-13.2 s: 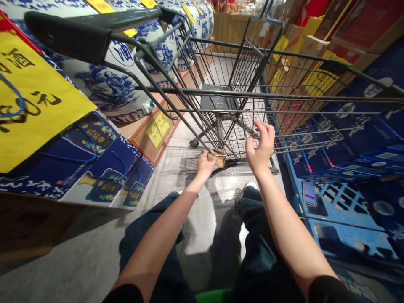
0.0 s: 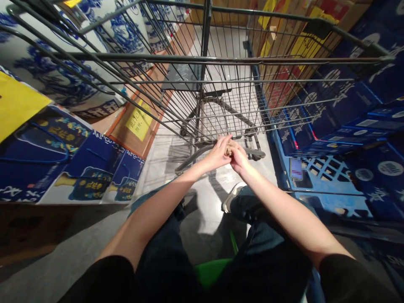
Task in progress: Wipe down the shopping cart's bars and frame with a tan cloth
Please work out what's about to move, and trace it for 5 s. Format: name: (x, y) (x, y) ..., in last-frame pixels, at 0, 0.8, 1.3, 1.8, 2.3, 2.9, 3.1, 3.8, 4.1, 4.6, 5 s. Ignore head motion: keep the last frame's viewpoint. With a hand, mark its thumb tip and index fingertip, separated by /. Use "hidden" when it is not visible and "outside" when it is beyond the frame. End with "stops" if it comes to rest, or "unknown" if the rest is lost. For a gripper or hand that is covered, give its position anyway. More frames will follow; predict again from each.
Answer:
tan cloth: (228, 150) (226, 147) (225, 145) (224, 142) (227, 143) (222, 147) (233, 144) (234, 137) (216, 151) (207, 151) (213, 140)
left hand: (228, 159)/(235, 140) (204, 156)/(202, 157) (204, 133)/(207, 135) (203, 130)/(204, 138) (200, 129)/(202, 139) (190, 125)/(196, 132) (192, 125)/(196, 137) (195, 127)/(199, 140) (197, 131)/(200, 145) (197, 132)/(199, 144) (196, 134)/(199, 143)

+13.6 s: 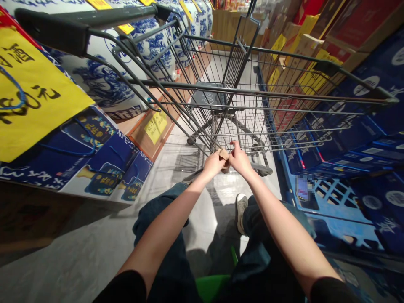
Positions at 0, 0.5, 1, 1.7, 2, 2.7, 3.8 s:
tan cloth: (224, 158) (223, 160) (218, 153) (271, 147) (259, 140) (242, 136) (216, 121)
left hand: (222, 159)/(224, 155) (221, 160)/(223, 161) (224, 161)/(224, 158) (201, 141)/(206, 132) (209, 145)/(210, 133) (210, 146)/(210, 133) (187, 130)/(184, 129)
right hand: (231, 155)/(229, 144) (229, 154)/(229, 142) (219, 155)/(219, 153) (273, 143)/(274, 142) (254, 140)/(261, 136) (240, 142)/(240, 138) (213, 132)/(211, 120)

